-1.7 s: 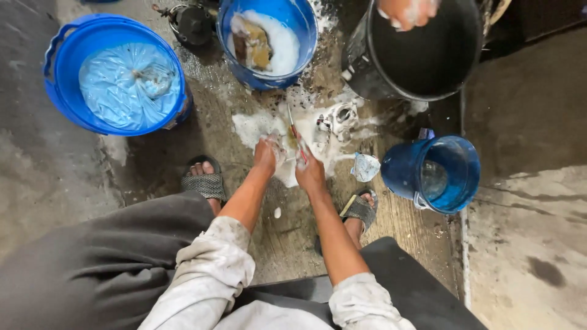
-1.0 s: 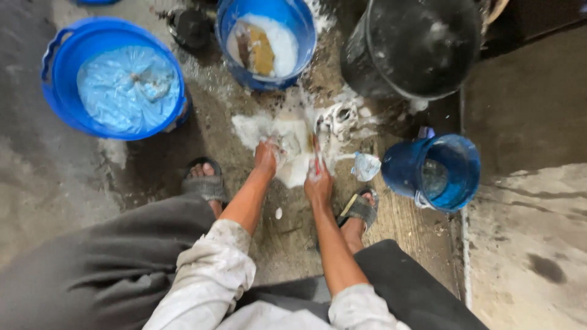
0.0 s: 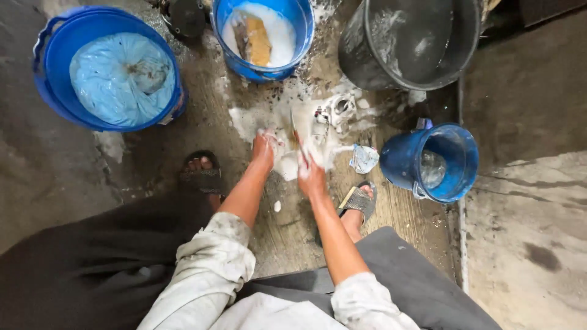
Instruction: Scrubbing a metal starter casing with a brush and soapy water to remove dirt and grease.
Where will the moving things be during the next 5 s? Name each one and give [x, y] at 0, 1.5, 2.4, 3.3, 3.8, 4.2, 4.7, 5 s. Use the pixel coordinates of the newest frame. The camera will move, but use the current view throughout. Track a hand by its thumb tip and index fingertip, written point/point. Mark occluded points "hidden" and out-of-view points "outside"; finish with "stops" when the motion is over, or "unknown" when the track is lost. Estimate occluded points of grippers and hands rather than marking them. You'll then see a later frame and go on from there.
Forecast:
red-handled brass wire brush: [298, 142] [325, 165] [371, 122] [506, 141] [499, 131] [462, 110] [311, 29] [285, 23]
round metal starter casing: [280, 142] [283, 134] [331, 128] [404, 173] [407, 165] [379, 137] [291, 129] [275, 122]
left hand: [271, 135]/[273, 134] [284, 123]/[277, 124] [342, 152]/[334, 110] [397, 165]/[407, 152] [399, 195]/[423, 126] [388, 142]/[385, 101] [275, 109]/[289, 108] [255, 108]/[265, 107]
right hand: [303, 165]/[303, 151] [322, 179]/[328, 166] [346, 139]/[350, 138] [441, 179]/[450, 151] [439, 175]/[453, 144] [410, 151]/[424, 131] [322, 58]/[326, 52] [297, 31]/[298, 27]

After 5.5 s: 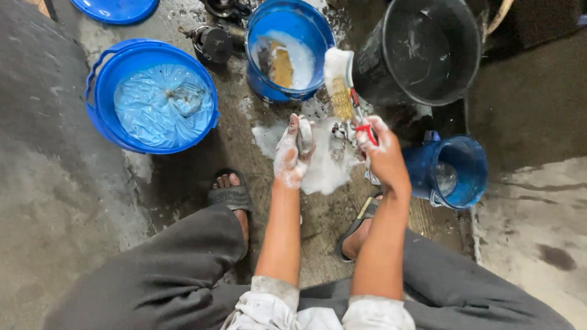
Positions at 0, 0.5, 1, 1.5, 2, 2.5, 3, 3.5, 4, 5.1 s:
red-handled brass wire brush: [349, 99] [345, 165] [332, 176] [340, 179] [333, 190] [334, 189] [331, 182] [338, 180] [334, 195] [400, 165]
round metal starter casing: [305, 138] [322, 153] [328, 157] [329, 156] [330, 159] [330, 164] [325, 157] [327, 164] [324, 155] [359, 165]
left hand: [290, 122]/[302, 123] [317, 135]/[319, 136] [318, 137]/[321, 141] [321, 138]/[325, 137] [323, 143]/[325, 142] [326, 146]/[324, 147] [316, 145]/[316, 147] [319, 144]/[319, 145] [317, 140]/[319, 140] [351, 148]/[365, 147]
right hand: [355, 139]/[354, 127] [357, 176]/[340, 173] [346, 184]/[332, 193] [348, 188]/[335, 191] [344, 189]/[331, 199] [341, 195]/[328, 203] [328, 198]/[322, 199] [345, 186]/[332, 195] [346, 197]/[337, 203] [368, 173]/[372, 192]

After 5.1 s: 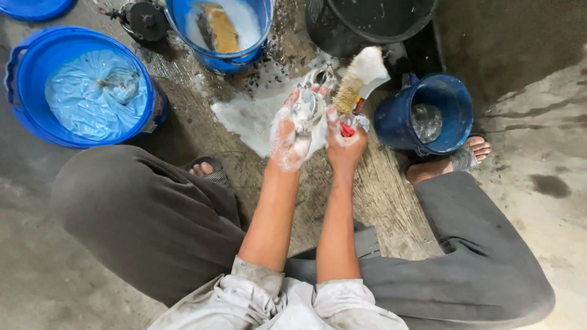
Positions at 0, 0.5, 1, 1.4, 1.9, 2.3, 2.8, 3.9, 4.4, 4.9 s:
red-handled brass wire brush: [356, 99] [342, 91] [324, 128] [334, 117] [333, 141] [347, 118] [332, 137] [334, 148] [348, 128] [349, 125]
round metal starter casing: [309, 110] [297, 116] [294, 116] [304, 114] [307, 122] [313, 125] [303, 123] [305, 117] [312, 119] [314, 127]
left hand: [294, 93]/[310, 88] [284, 97]/[298, 100] [274, 92]/[286, 93] [281, 90]/[291, 97] [293, 92]/[301, 98] [295, 100]/[304, 105] [290, 95]/[298, 98] [296, 89]/[306, 91] [297, 94]/[306, 98] [301, 96]/[310, 99]
right hand: [323, 117]/[334, 137] [325, 121]/[333, 131] [325, 152]/[332, 127] [329, 151]/[338, 127] [330, 159]/[338, 138] [334, 153]/[345, 130] [328, 157]/[338, 136] [331, 162]/[344, 142] [339, 158]/[353, 137] [338, 157]/[352, 136]

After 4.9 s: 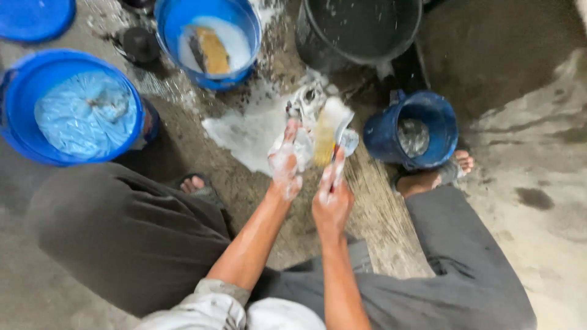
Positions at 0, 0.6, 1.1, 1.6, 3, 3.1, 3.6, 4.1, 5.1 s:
red-handled brass wire brush: [332, 147] [360, 128] [359, 121] [350, 105] [319, 111] [331, 141] [331, 158] [330, 166] [338, 172]
round metal starter casing: [301, 148] [311, 144] [305, 144] [299, 136] [281, 133] [286, 133] [308, 141] [306, 156] [314, 156]
left hand: [287, 119]/[296, 121] [294, 114]/[306, 118] [289, 117]/[303, 119] [279, 107]/[305, 116] [261, 117]/[272, 121] [267, 118]/[277, 122] [298, 125]/[309, 125] [304, 134]/[313, 132] [315, 139]/[312, 130]
right hand: [323, 178]/[335, 157] [308, 158]/[372, 130] [314, 155]/[357, 129] [310, 140]/[338, 120] [328, 138]/[329, 120] [334, 159]/[334, 149] [347, 156]/[333, 169] [347, 165]/[334, 170] [357, 169]/[341, 177]

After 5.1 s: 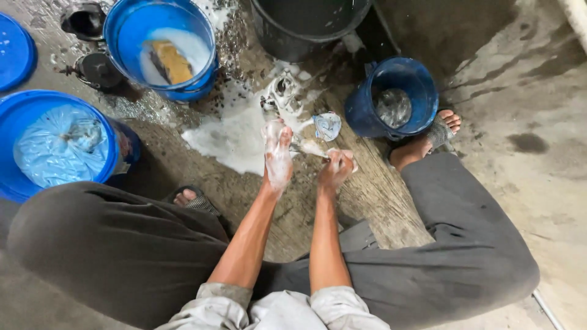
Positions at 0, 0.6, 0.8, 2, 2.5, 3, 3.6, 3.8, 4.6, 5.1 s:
red-handled brass wire brush: [319, 153] [316, 150] [319, 152] [311, 136] [309, 135] [304, 148] [302, 147] [305, 140] [300, 124] [307, 128]
round metal starter casing: [288, 141] [285, 141] [287, 142] [273, 138] [269, 126] [267, 136] [266, 136] [269, 135] [266, 140] [273, 142]
left hand: [283, 124]/[282, 115] [280, 125]/[285, 118] [283, 125]/[289, 117] [288, 132]/[281, 129] [288, 120]/[280, 122] [286, 132]/[279, 132] [280, 125]/[271, 125] [284, 130]/[276, 131] [276, 130]/[271, 134] [284, 130]/[267, 116]
right hand: [336, 147]/[323, 158] [336, 146]/[323, 158] [338, 146]/[324, 158] [327, 142]/[318, 152] [327, 137]/[319, 152] [319, 149]/[317, 157] [313, 149]/[311, 160] [319, 144]/[312, 158] [312, 137]/[300, 154] [319, 141]/[306, 158]

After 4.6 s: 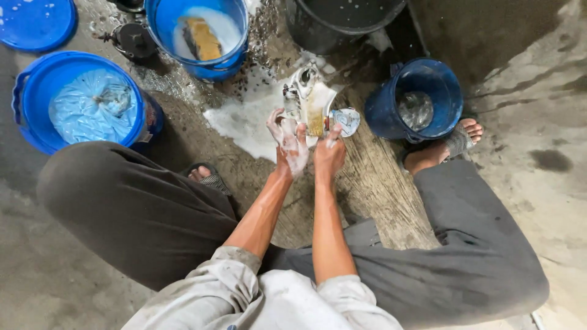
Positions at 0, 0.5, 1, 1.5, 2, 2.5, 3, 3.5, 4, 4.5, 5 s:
red-handled brass wire brush: [322, 119] [329, 124] [325, 134] [335, 144] [346, 140] [340, 139] [342, 141] [335, 142] [338, 132] [215, 22] [225, 30]
round metal starter casing: [289, 130] [296, 132] [286, 123] [293, 121] [304, 124] [303, 129] [304, 126] [311, 130] [305, 120] [256, 122] [262, 117]
left hand: [299, 122]/[294, 126] [308, 122]/[293, 106] [305, 121]/[299, 119] [301, 116]/[312, 120] [310, 121]/[316, 122] [318, 132]/[314, 134] [316, 125]/[315, 128] [296, 113]/[303, 116] [289, 104]/[296, 105] [233, 115]/[246, 107] [241, 106]/[258, 107]
right hand: [333, 133]/[319, 149] [339, 138]/[324, 154] [326, 147]/[336, 146] [354, 139]/[338, 143] [360, 142]/[345, 148] [353, 144]/[339, 152] [355, 143]/[340, 148] [355, 140]/[340, 148] [351, 132]/[338, 137] [233, 38]/[231, 25] [240, 30]/[244, 34]

